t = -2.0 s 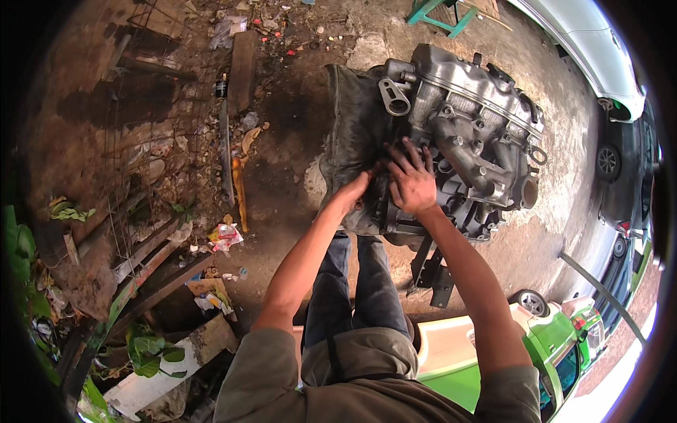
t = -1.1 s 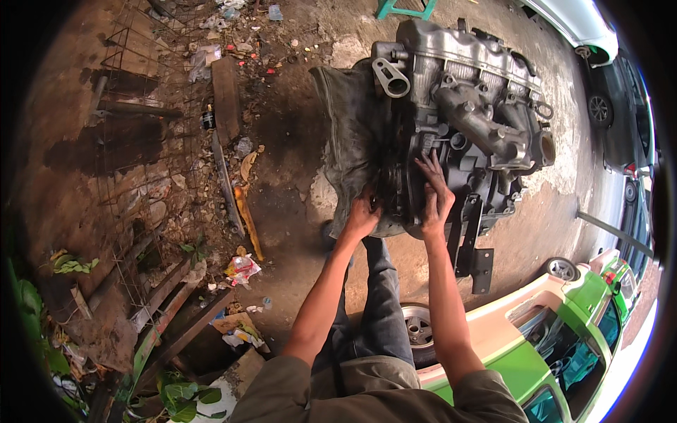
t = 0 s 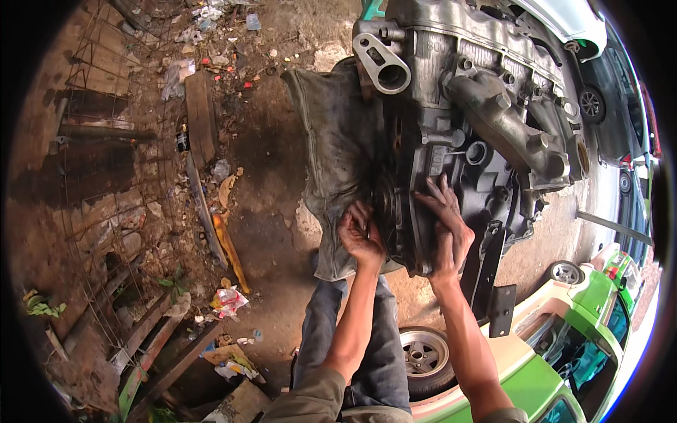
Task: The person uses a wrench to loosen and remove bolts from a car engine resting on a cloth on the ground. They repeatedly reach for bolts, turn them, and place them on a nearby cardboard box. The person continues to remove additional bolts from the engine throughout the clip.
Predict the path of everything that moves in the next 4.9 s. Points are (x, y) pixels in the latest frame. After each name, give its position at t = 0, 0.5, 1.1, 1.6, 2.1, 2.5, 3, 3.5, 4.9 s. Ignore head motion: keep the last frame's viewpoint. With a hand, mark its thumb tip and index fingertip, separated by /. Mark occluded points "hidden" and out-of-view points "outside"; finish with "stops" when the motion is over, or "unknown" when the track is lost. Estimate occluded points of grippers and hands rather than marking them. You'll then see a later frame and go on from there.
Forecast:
left hand: (345, 214)/(359, 228) (356, 217)/(384, 200) (364, 198)/(382, 203) (337, 211)/(370, 202) (332, 202)/(360, 210) (338, 184)/(362, 191) (354, 176)/(374, 188) (287, 260)/(313, 266) (246, 251)/(255, 253)
right hand: (440, 224)/(423, 194) (444, 226)/(420, 197) (442, 228)/(419, 198) (440, 257)/(409, 236) (429, 268)/(415, 266) (424, 269)/(410, 268) (422, 260)/(410, 258) (417, 227)/(408, 228) (291, 232)/(286, 226)

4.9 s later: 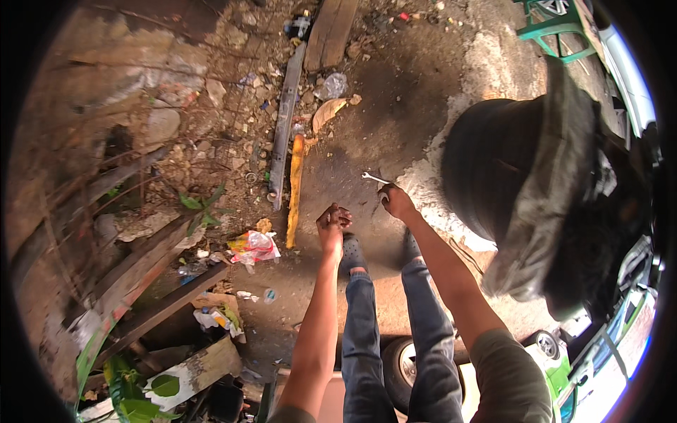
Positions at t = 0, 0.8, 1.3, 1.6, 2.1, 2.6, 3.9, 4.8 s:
small silver wrench: (378, 180) (379, 184) (382, 187) (382, 187) (380, 191) (390, 193) (545, 243) hidden
left hand: (334, 203)/(345, 211) (343, 199)/(353, 205) (343, 207)/(354, 214) (347, 205)/(355, 211) (352, 200)/(362, 206) (357, 204)/(364, 206) (530, 240)/(533, 221) (523, 237)/(518, 224)
right hand: (383, 200)/(379, 190) (382, 206)/(382, 192) (386, 201)/(385, 188) (399, 189)/(396, 179) (395, 191)/(393, 182) (395, 195)/(393, 191) (603, 287)/(601, 279) (598, 280)/(603, 256)

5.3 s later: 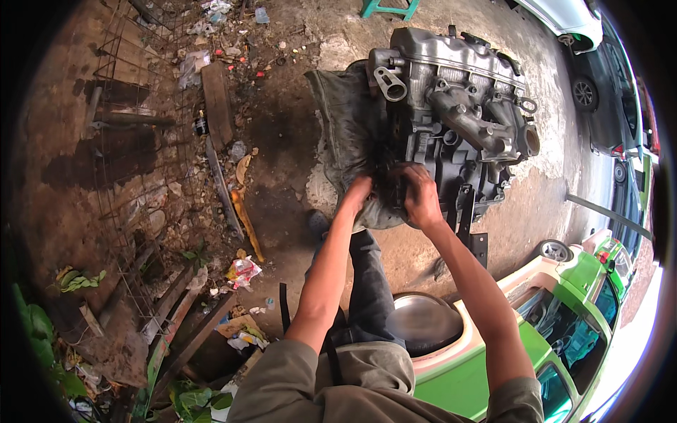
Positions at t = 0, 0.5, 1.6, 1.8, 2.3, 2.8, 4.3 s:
left hand: (376, 177)/(384, 174) (379, 171)/(386, 169) (381, 148)/(384, 168) (382, 144)/(377, 163) (371, 154)/(368, 168) (367, 156)/(366, 170) (351, 167)/(357, 163)
right hand: (413, 189)/(395, 172) (413, 189)/(395, 173) (412, 188)/(403, 167) (418, 182)/(428, 168) (410, 185)/(424, 176) (402, 195)/(420, 175) (410, 192)/(428, 170)

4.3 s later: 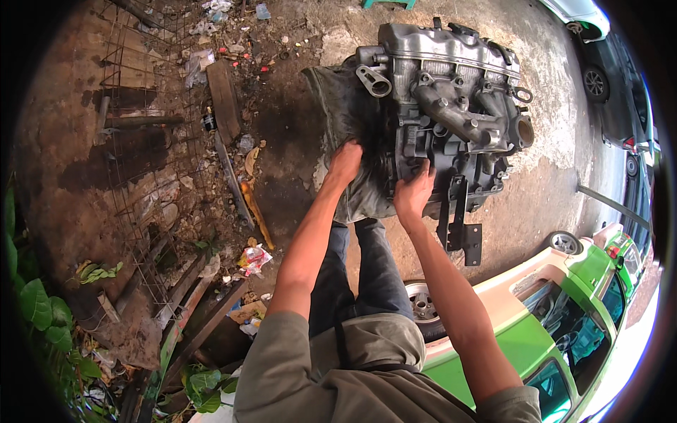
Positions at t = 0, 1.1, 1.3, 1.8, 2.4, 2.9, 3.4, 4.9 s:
left hand: (350, 159)/(356, 154) (353, 155)/(359, 148) (355, 156)/(363, 145) (358, 155)/(366, 134) (361, 148)/(356, 144) (365, 151)/(362, 145) (373, 149)/(369, 144) (360, 120)/(367, 136)

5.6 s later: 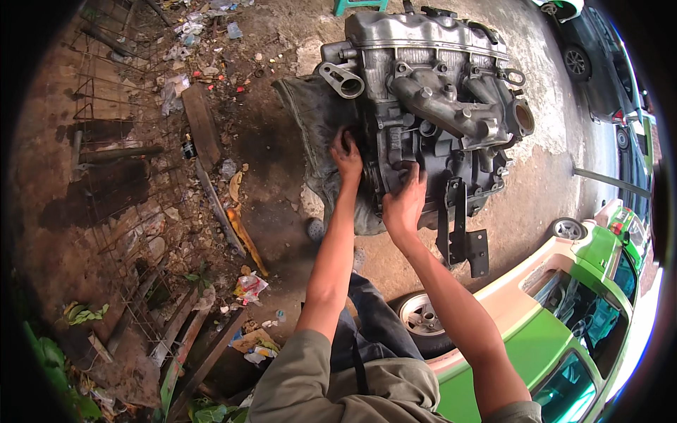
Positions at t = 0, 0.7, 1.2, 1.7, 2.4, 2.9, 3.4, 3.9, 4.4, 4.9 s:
small silver wrench: hidden hidden hidden (351, 158) (335, 161) (343, 184) (350, 198) (358, 205) (357, 200) (356, 176)
left hand: (349, 133)/(344, 125) (350, 130)/(347, 126) (345, 116)/(343, 117) (345, 134)/(343, 124) (333, 147)/(326, 147) (345, 176)/(343, 170) (347, 190)/(347, 181) (360, 195)/(355, 178) (360, 192)/(358, 183) (351, 151)/(352, 155)

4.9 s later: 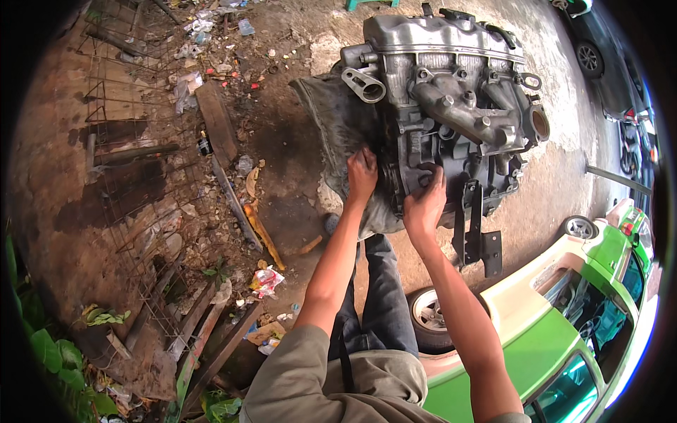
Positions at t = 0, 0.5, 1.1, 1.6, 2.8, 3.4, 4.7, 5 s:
small silver wrench: (374, 174) (372, 154) (357, 180) (363, 187) (371, 170) (366, 157) (375, 195) (372, 172)
left hand: (369, 150)/(370, 154) (367, 134)/(366, 137) (359, 168)/(358, 160) (364, 176)/(365, 171) (368, 172)/(365, 156) (362, 143)/(356, 142) (374, 192)/(374, 179) (367, 176)/(369, 166)

